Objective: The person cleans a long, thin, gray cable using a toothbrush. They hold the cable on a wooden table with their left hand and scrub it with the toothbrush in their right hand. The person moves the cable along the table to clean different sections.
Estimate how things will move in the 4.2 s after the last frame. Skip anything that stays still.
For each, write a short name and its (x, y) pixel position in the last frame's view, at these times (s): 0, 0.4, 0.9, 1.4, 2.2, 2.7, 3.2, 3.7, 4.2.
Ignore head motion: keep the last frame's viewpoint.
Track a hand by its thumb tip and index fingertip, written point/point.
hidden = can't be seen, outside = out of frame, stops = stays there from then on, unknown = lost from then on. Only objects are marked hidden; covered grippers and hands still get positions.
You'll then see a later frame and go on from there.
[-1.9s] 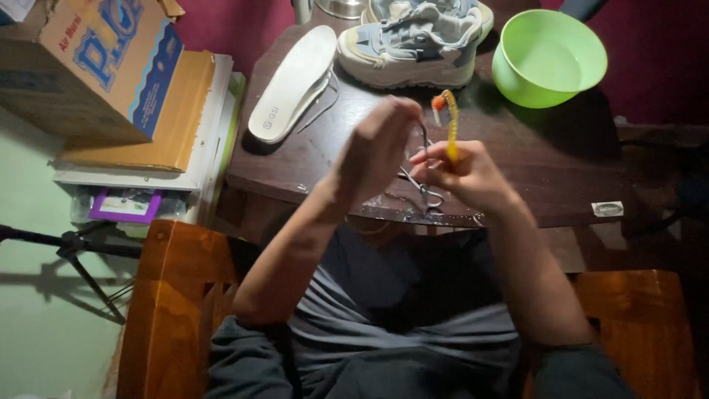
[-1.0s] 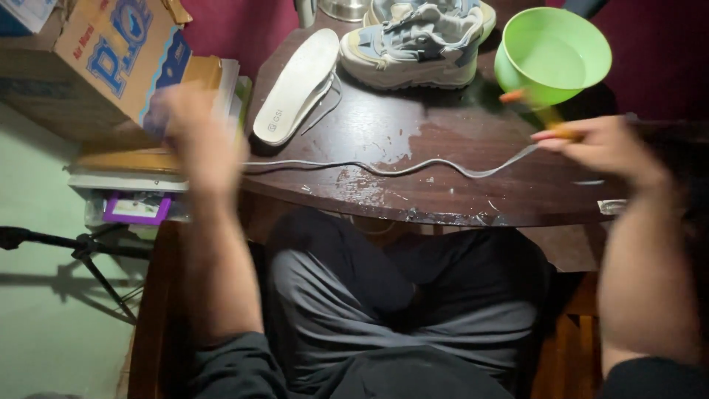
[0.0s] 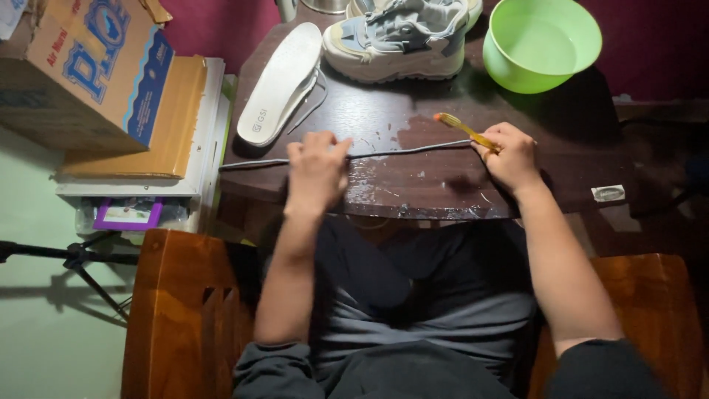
long gray shoelace-like cable: (357, 156) (346, 153) (352, 148) (353, 148) (342, 154) stops
yellow toothbrush: (469, 132) (458, 125) (463, 121) (567, 31) (474, 143) (454, 156) (462, 156) stops
left hand: (343, 164)/(348, 148) (400, 166)/(410, 145) (428, 162)/(422, 141) (426, 161)/(415, 137) (416, 167)/(410, 151) (409, 171)/(408, 157) stops
right hand: (474, 143)/(475, 140) (465, 138)/(466, 130) (472, 131)/(474, 124) (598, 43)/(583, 32) (478, 170)/(481, 149) (464, 172)/(460, 161) (469, 172)/(463, 161) (468, 172)/(467, 159) (470, 177)/(464, 164)

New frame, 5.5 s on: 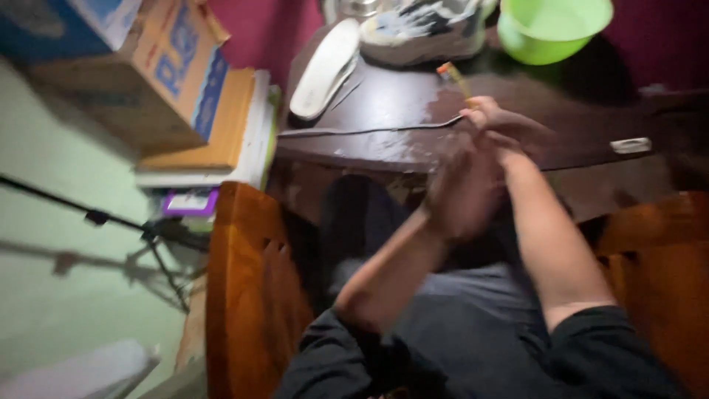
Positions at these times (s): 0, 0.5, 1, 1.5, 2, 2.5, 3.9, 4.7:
long gray shoelace-like cable: (373, 130) (388, 127) (385, 126) (388, 127) (375, 125) (388, 134) (392, 140) (392, 142)
yellow toothbrush: (463, 88) (475, 85) (474, 84) (477, 87) (467, 86) (495, 120) (505, 137) (482, 146)
left hand: (468, 147)/(507, 130) (185, 321)/(161, 297) outside/(9, 353) (78, 350)/(73, 286) (452, 142)/(439, 111) (457, 152)/(450, 128) (454, 157)/(451, 143) (454, 157)/(453, 144)
right hand: (472, 106)/(467, 97) (481, 106)/(478, 93) (481, 107)/(479, 94) (480, 109)/(477, 96) (469, 110)/(465, 102) (493, 145)/(494, 129) (517, 161)/(513, 147) (502, 167)/(498, 153)

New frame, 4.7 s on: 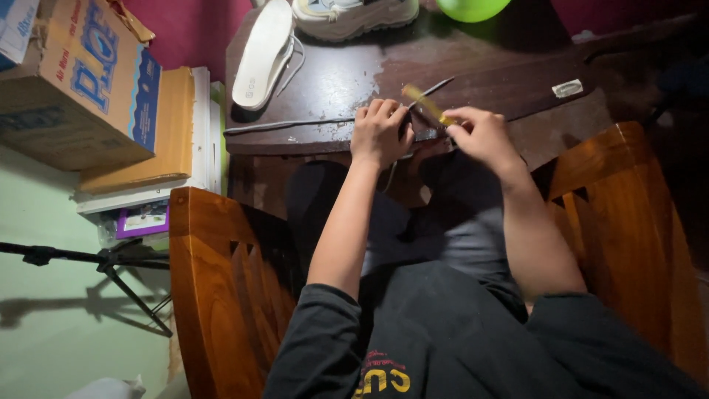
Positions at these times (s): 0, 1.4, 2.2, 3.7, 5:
yellow toothbrush: (432, 110) (445, 105) (456, 109) (478, 95) (447, 100)
left hand: (408, 125)/(404, 111) (409, 130)/(407, 109) (411, 133)/(411, 110) (414, 119)/(397, 93) (414, 122)/(403, 96)
right hand: (454, 127)/(449, 113) (458, 135)/(455, 121) (469, 133)/(468, 124) (492, 117)/(489, 111) (466, 123)/(464, 115)

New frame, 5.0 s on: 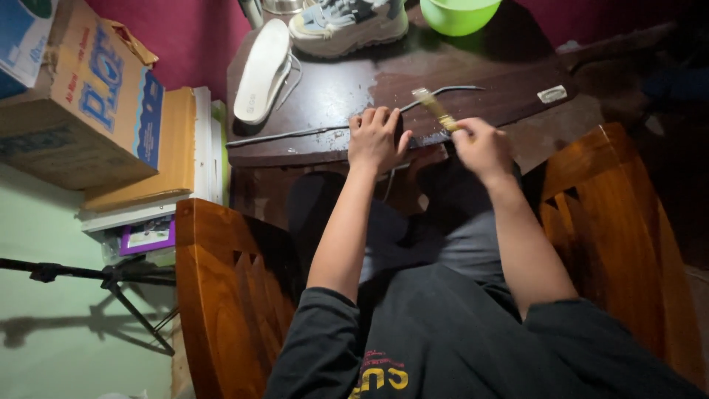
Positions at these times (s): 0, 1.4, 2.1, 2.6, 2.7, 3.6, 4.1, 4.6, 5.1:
yellow toothbrush: (440, 113) (429, 112) (432, 116) (425, 119) (427, 115) (445, 110) (434, 117) (460, 106) (450, 90)
right hand: (460, 135)/(457, 126) (447, 136)/(443, 126) (456, 138)/(452, 127) (446, 142)/(442, 129) (451, 138)/(446, 126) (467, 137)/(463, 125) (458, 141)/(454, 128) (468, 133)/(465, 121) (461, 114)/(467, 91)

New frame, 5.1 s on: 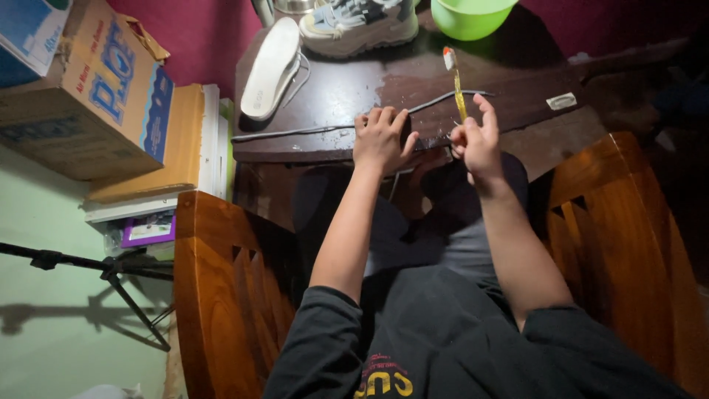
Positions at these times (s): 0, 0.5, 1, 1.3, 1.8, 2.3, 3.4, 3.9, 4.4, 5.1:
yellow toothbrush: (459, 93) (419, 62) (434, 130) (439, 125) (443, 115) (470, 98) (476, 45) (449, 117) (467, 111) (441, 121)
right hand: (468, 118)/(475, 95) (433, 82)/(435, 57) (454, 147)/(448, 135) (465, 143)/(460, 131) (464, 141)/(460, 129) (483, 118)/(479, 106) (492, 70)/(486, 70) (468, 141)/(466, 132) (479, 133)/(476, 124) (462, 142)/(458, 132)

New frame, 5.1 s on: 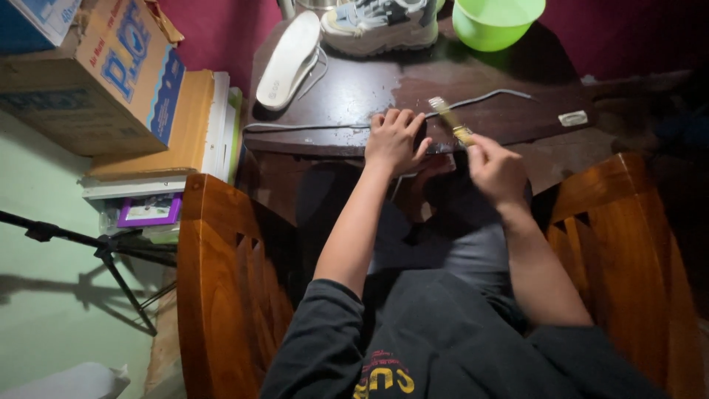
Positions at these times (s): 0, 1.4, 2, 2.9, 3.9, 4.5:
yellow toothbrush: (455, 125) (451, 133) (478, 118) (454, 129) (474, 121) (470, 120)
right hand: (474, 148)/(471, 138) (477, 147)/(473, 138) (489, 139)/(486, 130) (479, 153)/(474, 142) (486, 147)/(484, 136) (483, 147)/(480, 137)

